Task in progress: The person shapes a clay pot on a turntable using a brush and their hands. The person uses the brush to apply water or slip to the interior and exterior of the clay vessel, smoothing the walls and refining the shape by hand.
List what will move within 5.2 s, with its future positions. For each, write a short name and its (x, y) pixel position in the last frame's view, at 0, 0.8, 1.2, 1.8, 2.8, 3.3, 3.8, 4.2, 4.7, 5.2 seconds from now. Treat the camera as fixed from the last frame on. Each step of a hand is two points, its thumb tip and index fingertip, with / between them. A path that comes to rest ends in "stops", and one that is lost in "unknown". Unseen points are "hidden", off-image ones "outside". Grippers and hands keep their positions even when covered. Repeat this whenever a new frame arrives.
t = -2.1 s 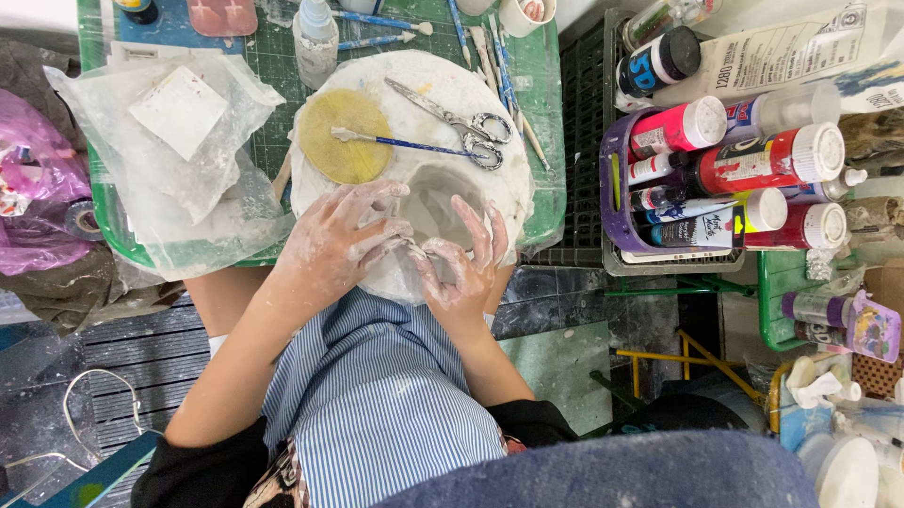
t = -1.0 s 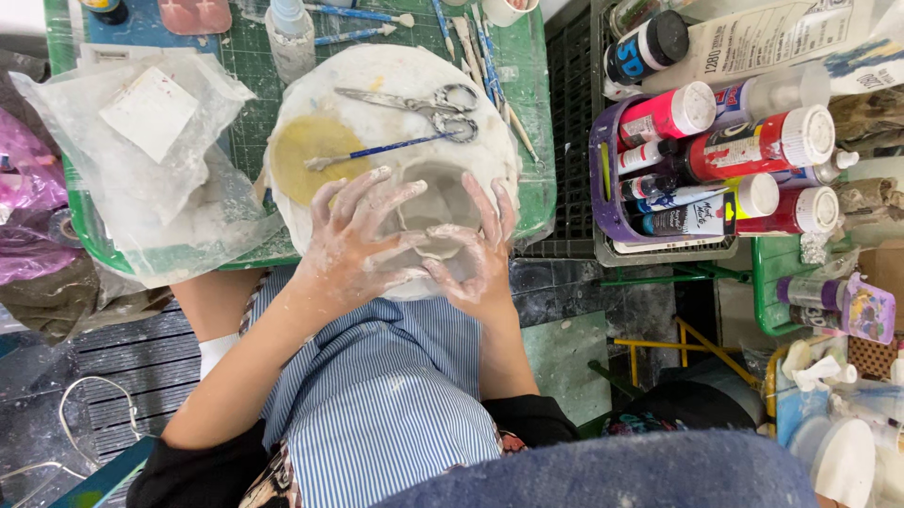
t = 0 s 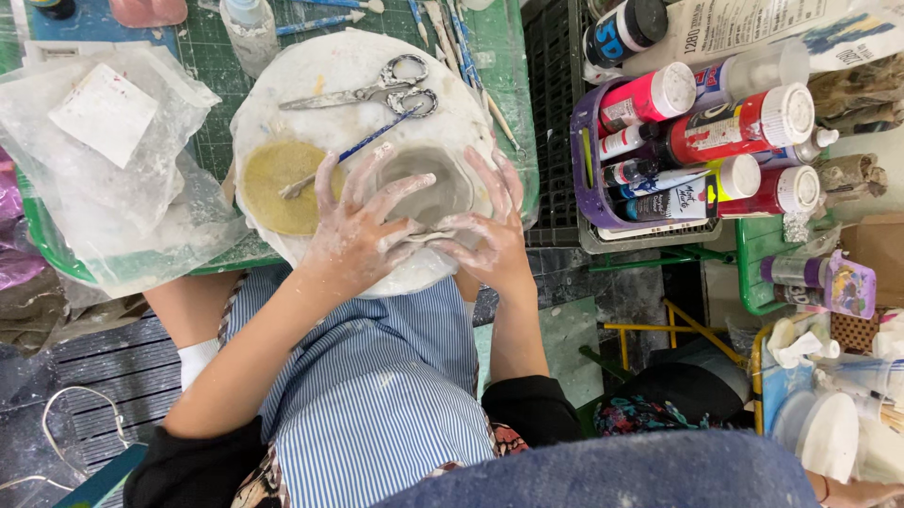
left hand: (414, 251)/(415, 229) (404, 250)/(406, 228) (406, 248)/(405, 229) (414, 250)/(419, 228) (412, 247)/(400, 239) (416, 248)/(398, 239) (416, 244)/(422, 230) (416, 246)/(416, 232) (417, 245)/(415, 238) (421, 245)/(414, 240)
right hand: (431, 246)/(442, 220) (425, 250)/(436, 229) (424, 251)/(434, 230) (436, 247)/(442, 226) (406, 276)/(427, 242) (438, 263)/(457, 232) (422, 271)/(436, 234) (429, 279)/(442, 239) (428, 269)/(435, 234) (430, 268)/(436, 237)

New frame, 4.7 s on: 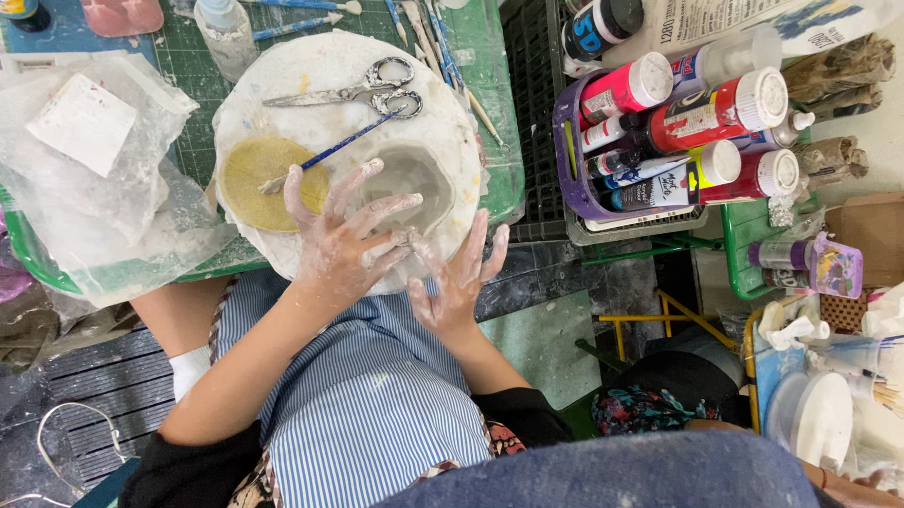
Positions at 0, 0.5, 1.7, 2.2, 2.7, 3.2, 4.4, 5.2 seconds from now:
left hand: (404, 247)/(402, 241) (408, 247)/(400, 242) (402, 255)/(394, 237) (397, 260)/(374, 182) (387, 265)/(392, 200) (380, 256)/(372, 191) (384, 255)/(382, 232) (278, 172)/(224, 106)
right hand: (416, 271)/(422, 236) (418, 270)/(423, 238) (422, 280)/(436, 239) (422, 245)/(463, 200) (410, 252)/(420, 224) (419, 243)/(425, 214) (407, 252)/(412, 229) (406, 136)/(392, 109)

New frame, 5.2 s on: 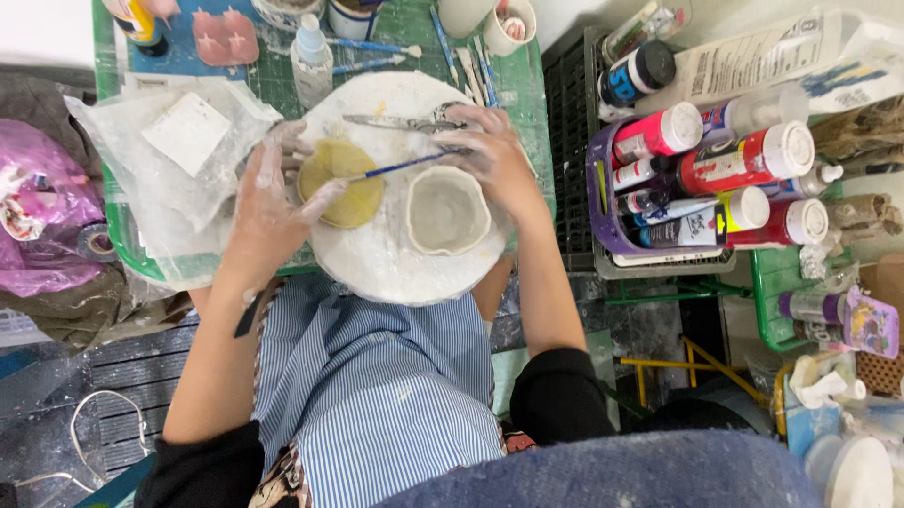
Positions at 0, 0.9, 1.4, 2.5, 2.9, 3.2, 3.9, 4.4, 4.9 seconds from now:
blue-handled paintbrush: (403, 165) (565, 305) (576, 318) (508, 279) (523, 282) (546, 270) (536, 280) (504, 285) (494, 286)
left hand: (339, 189)/(301, 128) (434, 267)/(405, 178) (441, 263)/(418, 181) (434, 263)/(420, 180) (439, 261)/(419, 181) (439, 258)/(421, 180) (444, 268)/(428, 184) (436, 272)/(428, 246) (431, 280)/(424, 246)
right hand: (451, 164)/(442, 139) (543, 360)/(561, 316) (602, 340)/(590, 316) (519, 285)/(519, 274) (524, 290)/(527, 277) (559, 289)/(548, 272) (539, 296)/(530, 283) (500, 296)/(499, 287) (496, 301)/(493, 294)

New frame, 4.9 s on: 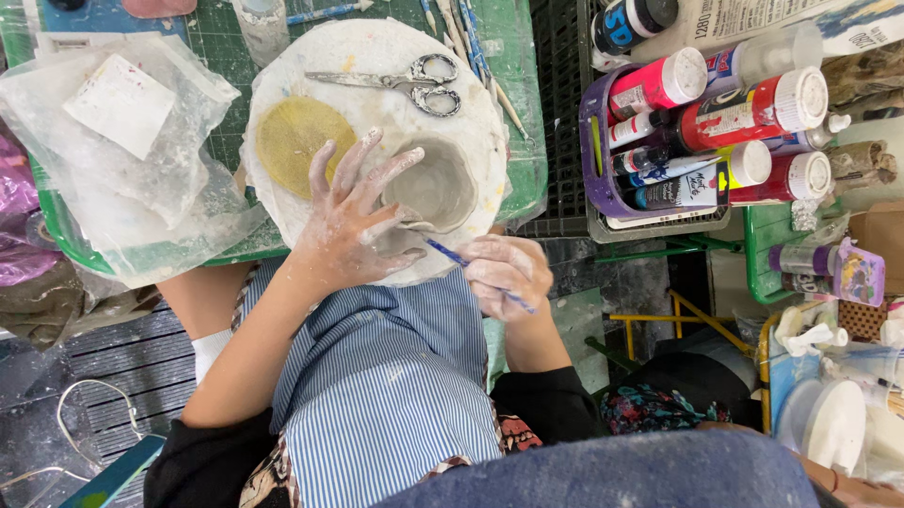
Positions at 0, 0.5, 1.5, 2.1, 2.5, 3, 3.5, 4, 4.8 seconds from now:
gray clay pot: (428, 185) (426, 182) (428, 184) (427, 184) (429, 184) (429, 184) (427, 188) (409, 188) (402, 190)
blue-handled paintbrush: (473, 270) (523, 261) (558, 249) (560, 219) (544, 220) (545, 223) (559, 215) (518, 236) (519, 244)
left hand: (413, 258)/(402, 222) (415, 261)/(411, 227) (430, 245)/(418, 226) (433, 240)/(438, 219) (432, 243)/(434, 216) (432, 247)/(434, 217) (430, 253)/(430, 218) (398, 266)/(390, 172) (403, 248)/(390, 228)
right hand: (481, 279)/(478, 270) (536, 255)/(520, 257) (589, 247)/(575, 241) (604, 200)/(585, 206) (604, 213)/(586, 212) (605, 217)/(582, 216) (615, 208)/(593, 208) (569, 241)/(553, 233) (561, 248)/(550, 239)

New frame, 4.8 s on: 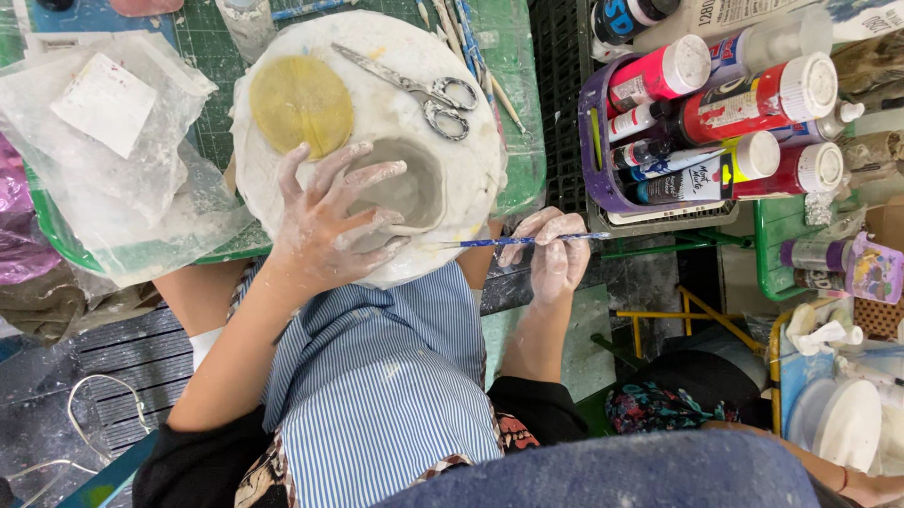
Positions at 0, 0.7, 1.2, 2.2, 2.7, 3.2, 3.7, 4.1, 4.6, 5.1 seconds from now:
gray clay pot: (395, 186) (392, 186) (395, 187) (394, 186) (393, 185) (388, 187) (384, 185) (379, 183) (367, 181) (372, 181)
blue-handled paintbrush: (514, 241) (514, 251) (508, 243) (498, 202) (508, 208) (531, 208) (570, 213) (414, 85) (341, 108) (341, 108)
left hand: (397, 245)/(383, 225) (401, 244)/(386, 222) (403, 246)/(391, 226) (404, 250)/(395, 230) (401, 250)/(392, 227) (397, 251)/(390, 217) (388, 249)/(359, 226) (374, 251)/(343, 221) (398, 242)/(294, 155) (280, 179)/(336, 131)
right hand: (556, 245)/(545, 236) (544, 256)/(538, 246) (532, 249)/(525, 236) (533, 193)/(524, 179) (545, 200)/(542, 191) (572, 200)/(560, 197) (592, 235)/(587, 207) (448, 155)/(428, 131) (433, 160)/(413, 109) (473, 161)/(403, 124)

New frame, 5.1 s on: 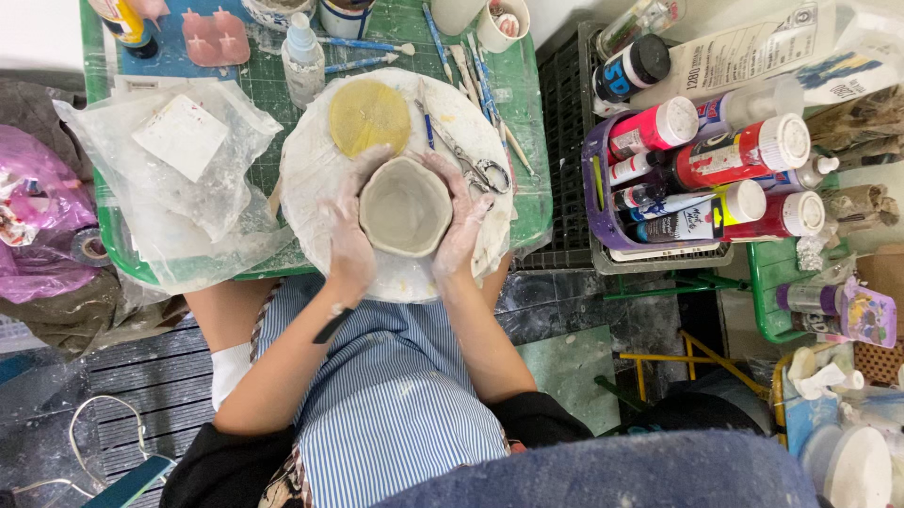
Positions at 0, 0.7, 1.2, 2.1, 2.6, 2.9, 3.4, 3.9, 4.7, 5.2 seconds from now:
gray clay pot: (405, 206) (396, 209) (396, 208) (429, 218) (435, 213) (435, 217) (436, 215) (429, 217) stops
left hand: (328, 201)/(376, 162) (346, 208)/(354, 185) (353, 215)/(353, 186) (362, 208)/(416, 171) (355, 213)/(416, 167) (377, 219)/(394, 171) (380, 227)/(411, 170) (405, 245)/(388, 177) (452, 280)/(378, 168) (430, 277)/(404, 177)
right hand: (496, 191)/(433, 158) (489, 212)/(419, 170) (489, 207)/(414, 168) (521, 227)/(471, 173) (533, 222)/(479, 165) (545, 233)/(504, 182) (531, 223)/(491, 173) (522, 198)/(475, 161) (520, 198)/(453, 162) (510, 195)/(440, 159)

